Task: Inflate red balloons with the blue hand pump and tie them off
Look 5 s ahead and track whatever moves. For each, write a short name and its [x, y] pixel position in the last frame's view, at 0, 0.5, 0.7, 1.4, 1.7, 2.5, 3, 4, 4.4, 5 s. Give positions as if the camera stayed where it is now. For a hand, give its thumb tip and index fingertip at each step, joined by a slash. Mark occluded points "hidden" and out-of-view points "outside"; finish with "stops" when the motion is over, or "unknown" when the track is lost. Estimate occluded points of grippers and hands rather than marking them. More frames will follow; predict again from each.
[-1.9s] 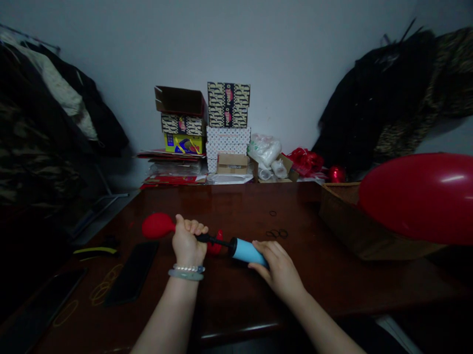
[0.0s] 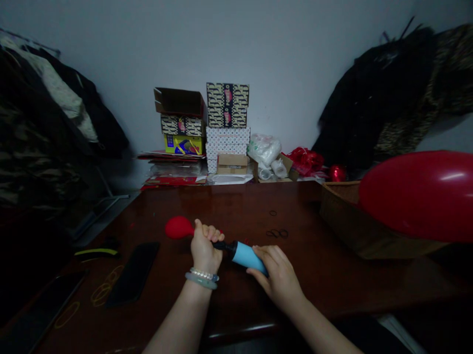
small red balloon: [178, 227] [153, 227] [160, 227] [161, 225] [158, 227] [169, 227] [167, 225] [163, 226] [176, 225] [163, 227]
left hand: [199, 218]/[205, 236] [175, 212]/[182, 231] [180, 214]/[187, 233] [183, 212]/[189, 232] [180, 213]/[186, 232] [189, 217]/[197, 234] [188, 215]/[193, 234] [185, 214]/[191, 234] [197, 216]/[203, 236] [184, 214]/[190, 234]

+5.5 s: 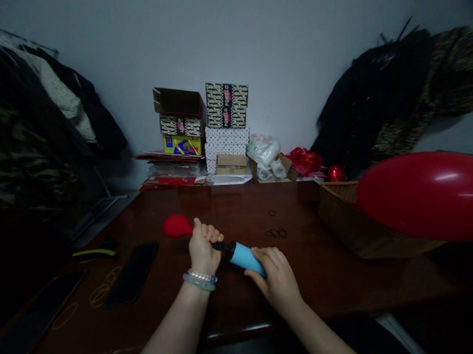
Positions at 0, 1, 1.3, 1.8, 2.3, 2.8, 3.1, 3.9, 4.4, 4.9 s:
small red balloon: [176, 226] [176, 226] [170, 230] [159, 229] [176, 228] [152, 228] [161, 227] [158, 229] [171, 227] [167, 227]
left hand: [197, 217]/[203, 236] [197, 217]/[202, 236] [191, 216]/[196, 235] [178, 216]/[184, 234] [197, 218]/[201, 237] [174, 215]/[178, 233] [183, 215]/[187, 235] [180, 215]/[186, 234] [190, 216]/[196, 236] [188, 216]/[193, 235]

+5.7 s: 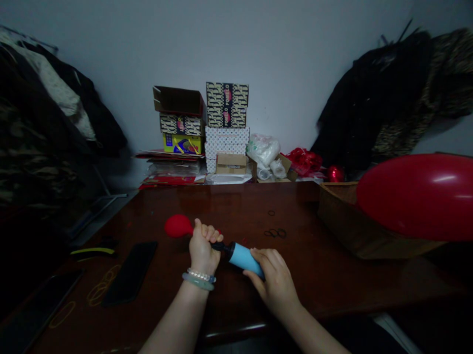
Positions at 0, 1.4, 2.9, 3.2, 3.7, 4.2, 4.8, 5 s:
small red balloon: [177, 226] [164, 223] [170, 218] [178, 219] [157, 220] [178, 220] [152, 222] [159, 221]
left hand: [199, 217]/[203, 236] [185, 213]/[189, 232] [190, 212]/[191, 231] [199, 214]/[202, 233] [180, 212]/[180, 227] [199, 215]/[203, 232] [176, 211]/[179, 227] [181, 212]/[184, 228]

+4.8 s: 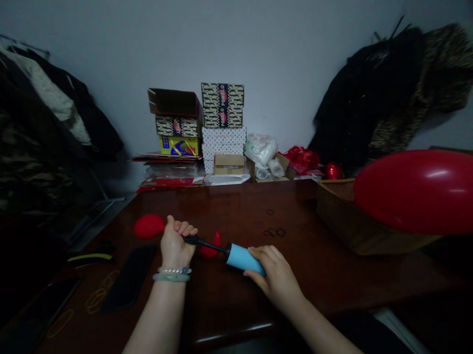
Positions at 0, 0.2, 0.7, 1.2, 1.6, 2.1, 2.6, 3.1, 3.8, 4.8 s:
small red balloon: [149, 226] [156, 226] [169, 228] [152, 229] [173, 226] [149, 228] [168, 227] [155, 230] [173, 226] [166, 227]
left hand: [174, 214]/[177, 230] [179, 215]/[182, 232] [189, 217]/[197, 236] [176, 216]/[181, 233] [194, 217]/[200, 236] [172, 215]/[178, 232] [189, 218]/[195, 235] [178, 216]/[184, 233] [195, 218]/[201, 236] [189, 217]/[195, 236]

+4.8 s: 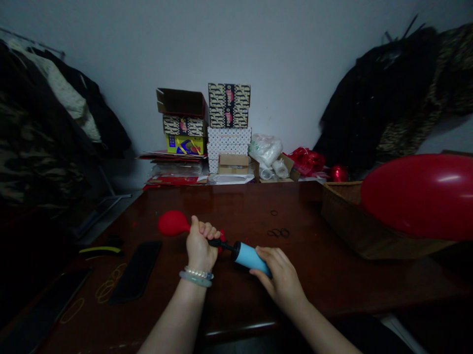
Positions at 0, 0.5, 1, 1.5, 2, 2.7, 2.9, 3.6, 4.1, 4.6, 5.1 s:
small red balloon: [173, 223] [171, 223] [165, 226] [170, 226] [157, 226] [166, 220] [154, 222] [178, 223] [155, 224] [170, 222] [157, 224]
left hand: [195, 214]/[201, 233] [191, 213]/[197, 233] [189, 215]/[192, 232] [194, 215]/[199, 234] [180, 214]/[184, 232] [191, 212]/[196, 232] [180, 210]/[184, 230] [199, 216]/[204, 235] [181, 212]/[185, 231] [192, 214]/[196, 233] [181, 211]/[187, 231]

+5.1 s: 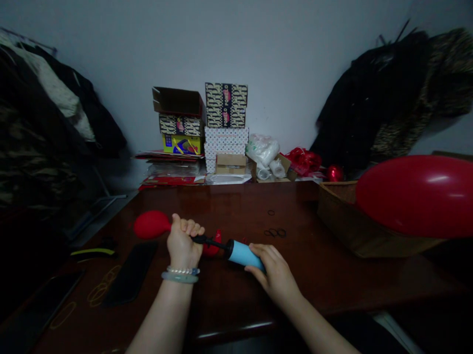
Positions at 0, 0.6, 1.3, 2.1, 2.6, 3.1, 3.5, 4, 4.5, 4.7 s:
small red balloon: [152, 224] [166, 222] [148, 227] [170, 226] [156, 227] [173, 224] [154, 227] [168, 225] [161, 225] [154, 227]
left hand: [177, 212]/[183, 231] [188, 215]/[192, 235] [173, 214]/[179, 232] [193, 217]/[199, 236] [178, 215]/[183, 234] [195, 217]/[200, 236] [178, 214]/[184, 232] [191, 216]/[194, 235] [184, 214]/[187, 233] [177, 215]/[182, 227]

